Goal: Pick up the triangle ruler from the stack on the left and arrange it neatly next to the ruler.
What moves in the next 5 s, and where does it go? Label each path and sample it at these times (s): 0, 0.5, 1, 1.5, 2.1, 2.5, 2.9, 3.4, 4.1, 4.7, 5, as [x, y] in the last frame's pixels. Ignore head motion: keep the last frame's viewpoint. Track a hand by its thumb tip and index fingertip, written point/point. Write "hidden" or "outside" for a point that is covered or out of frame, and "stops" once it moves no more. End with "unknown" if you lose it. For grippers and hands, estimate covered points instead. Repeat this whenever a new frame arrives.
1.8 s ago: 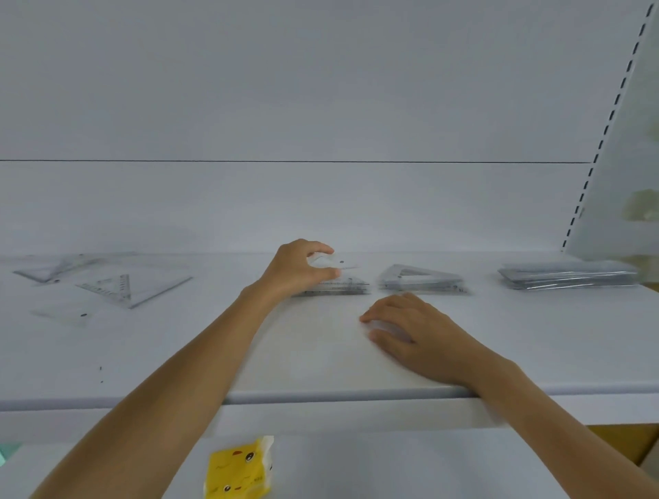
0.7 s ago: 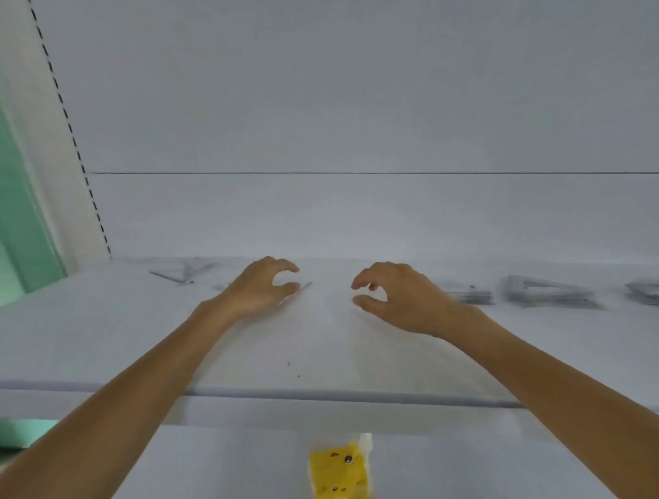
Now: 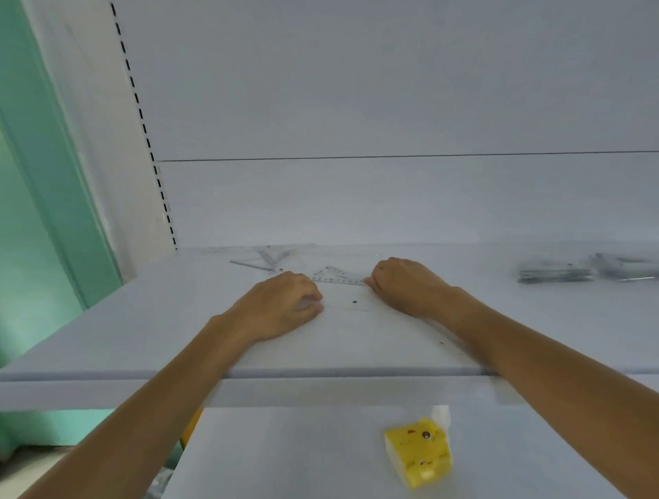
clear plastic triangle ruler: [335, 301] [344, 336] [358, 368] [423, 274] [539, 246] [512, 240] [513, 237] [527, 236] [562, 243] [566, 229] [572, 253]
clear plastic triangle ruler: [369, 274] [362, 260] [382, 257] [437, 252] [585, 234] [521, 254] [514, 267] [523, 269] [523, 269] [523, 269] hidden
left hand: [320, 300]/[321, 298] [370, 359]/[368, 311] [364, 369]/[359, 353] [421, 280]/[437, 256] [558, 255]/[523, 226] [523, 245]/[490, 227] [521, 241]/[493, 226] [536, 238]/[508, 226] [571, 246]/[544, 231] [571, 235]/[549, 220] [580, 259]/[560, 236]
right hand: [367, 273]/[385, 287] [378, 253]/[378, 257] [403, 247]/[374, 228] [433, 263]/[431, 227] [603, 244]/[595, 220] [548, 259]/[528, 242] [543, 271]/[522, 247] [576, 257]/[560, 263] outside/[642, 262] [637, 304]/[604, 297] [639, 305]/[602, 297]

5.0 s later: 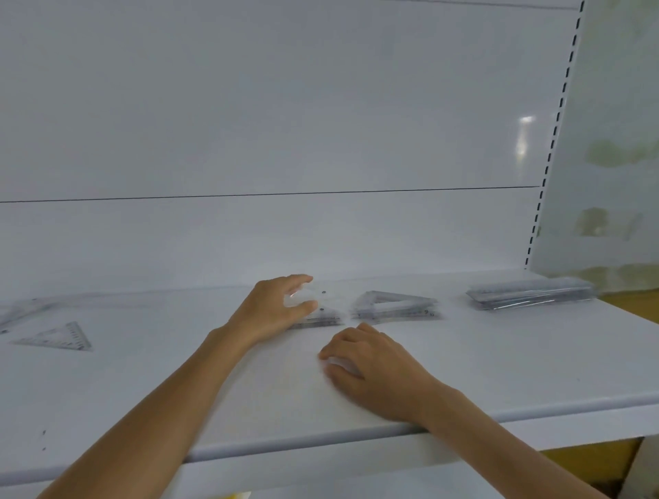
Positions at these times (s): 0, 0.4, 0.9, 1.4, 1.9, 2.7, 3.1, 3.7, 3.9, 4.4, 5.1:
clear plastic triangle ruler: [312, 296] [309, 309] [276, 316] hidden hidden hidden hidden hidden hidden hidden hidden
clear triangle ruler with black numbers: [60, 337] [60, 337] [60, 337] [60, 337] [55, 332] [25, 348] outside [64, 371] [196, 329] [396, 274] [380, 298]
clear plastic triangle ruler: outside outside outside outside outside outside outside [116, 310] [174, 304] [272, 314] [289, 309]
left hand: [317, 303]/[313, 278] [311, 314]/[310, 303] [226, 301]/[228, 297] outside outside/[16, 312] [1, 320]/[7, 291] [0, 320]/[18, 272] [121, 325]/[138, 269] [176, 322]/[181, 269] [283, 334]/[270, 290] [296, 329]/[280, 284]
right hand: [324, 357]/[311, 347] [324, 356]/[312, 348] [287, 334]/[282, 330] [67, 334]/[84, 318] [50, 330]/[80, 326] [13, 345]/[26, 342] outside [32, 377]/[50, 362] [174, 333]/[182, 332] [390, 273]/[386, 264] [346, 305]/[344, 292]

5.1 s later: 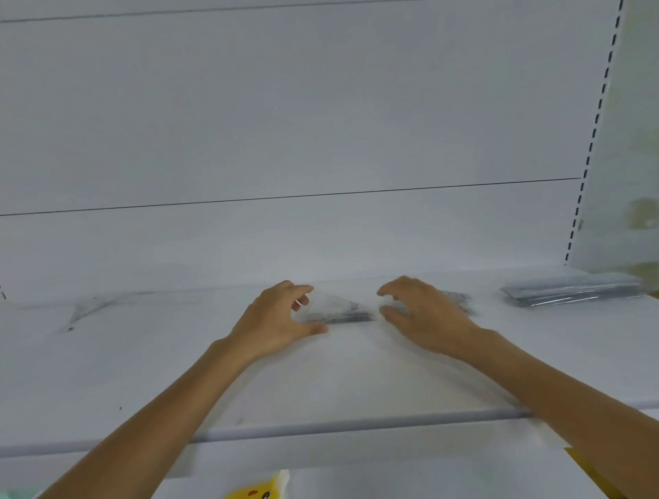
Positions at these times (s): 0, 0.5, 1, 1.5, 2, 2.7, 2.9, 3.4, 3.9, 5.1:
clear plastic triangle ruler: [325, 305] [328, 282] [330, 305] [325, 306] stops
clear plastic triangle ruler: hidden hidden hidden hidden [67, 307] [67, 307] [66, 308] [59, 295] [69, 288] [409, 240]
clear straight ruler: hidden hidden hidden hidden [183, 299] [183, 299] [172, 298] [171, 297] [163, 295] [509, 247]
left hand: [332, 324]/[315, 281] [329, 295]/[313, 271] [337, 312]/[326, 282] [232, 298]/[231, 279] [71, 314]/[78, 300] [84, 317]/[93, 296] [82, 315]/[93, 310] [56, 301]/[62, 306] [69, 295]/[76, 299] [421, 249]/[412, 216]
right hand: [380, 301]/[376, 289] [342, 357]/[339, 340] [340, 358]/[336, 340] [256, 323]/[256, 308] [141, 308]/[160, 293] [157, 295]/[162, 301] [156, 295]/[161, 300] [157, 291]/[160, 288] [144, 297]/[167, 290] [539, 256]/[526, 240]

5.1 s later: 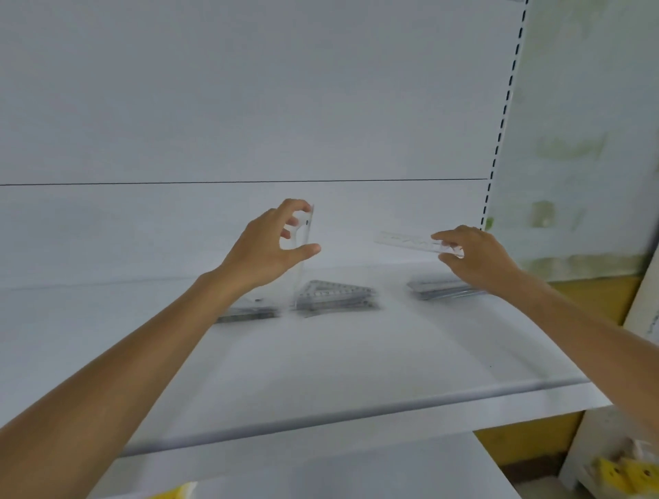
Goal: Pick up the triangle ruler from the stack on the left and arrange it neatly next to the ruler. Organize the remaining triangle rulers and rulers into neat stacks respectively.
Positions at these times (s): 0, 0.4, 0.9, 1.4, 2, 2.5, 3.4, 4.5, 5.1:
clear plastic triangle ruler: [302, 235] [355, 251] [340, 267] [329, 282] [343, 291] [312, 297] hidden hidden hidden
clear straight ruler: [417, 243] [451, 258] [449, 277] [463, 278] [463, 278] hidden hidden hidden hidden
left hand: [321, 244]/[314, 209] [348, 250]/[327, 246] [323, 262]/[318, 263] [336, 277]/[319, 268] [333, 278]/[325, 270] [108, 333]/[115, 335] outside outside outside
right hand: [441, 252]/[431, 236] [478, 262]/[464, 251] [466, 276]/[453, 260] [363, 353]/[349, 337] [363, 356]/[352, 340] [194, 316]/[189, 294] outside outside outside

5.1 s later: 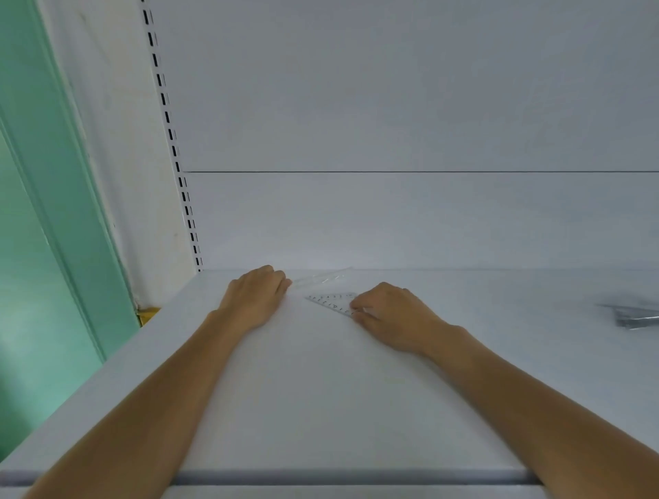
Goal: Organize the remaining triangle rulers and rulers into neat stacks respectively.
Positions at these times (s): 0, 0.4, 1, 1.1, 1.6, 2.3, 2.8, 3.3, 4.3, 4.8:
clear triangle ruler with black numbers: [337, 302] [316, 353] [403, 374] [444, 357] outside outside [627, 300] [644, 300] stops
clear straight ruler: [314, 279] [330, 270] [432, 280] [459, 278] outside outside outside outside outside outside
left hand: [285, 275]/[277, 290] [275, 280]/[305, 268] [392, 293]/[392, 273] [415, 291]/[414, 271] [604, 275]/[594, 258] [652, 263]/[641, 248] [647, 262]/[644, 249] outside outside outside
right hand: [358, 306]/[367, 317] [311, 383]/[333, 361] [439, 399]/[423, 385] [480, 368]/[454, 347] outside outside outside/[641, 284] outside outside outside

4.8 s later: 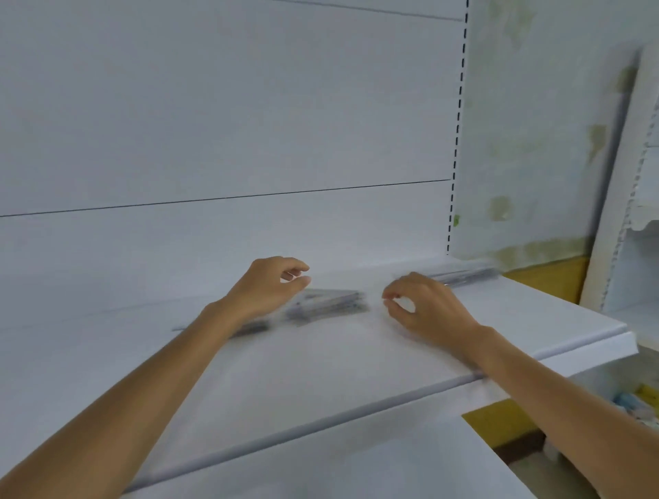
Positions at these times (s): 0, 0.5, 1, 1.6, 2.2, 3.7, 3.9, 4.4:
clear plastic triangle ruler: outside outside outside outside [32, 424] [214, 320] stops
left hand: [309, 276]/[311, 270] outside outside outside outside/[29, 400] [191, 290]/[195, 292] [210, 314]/[195, 296] [206, 338]/[200, 304]
right hand: [387, 299]/[384, 296] [26, 372]/[42, 351] outside outside outside [221, 317]/[220, 299] [209, 331]/[224, 287] [219, 345]/[213, 289]

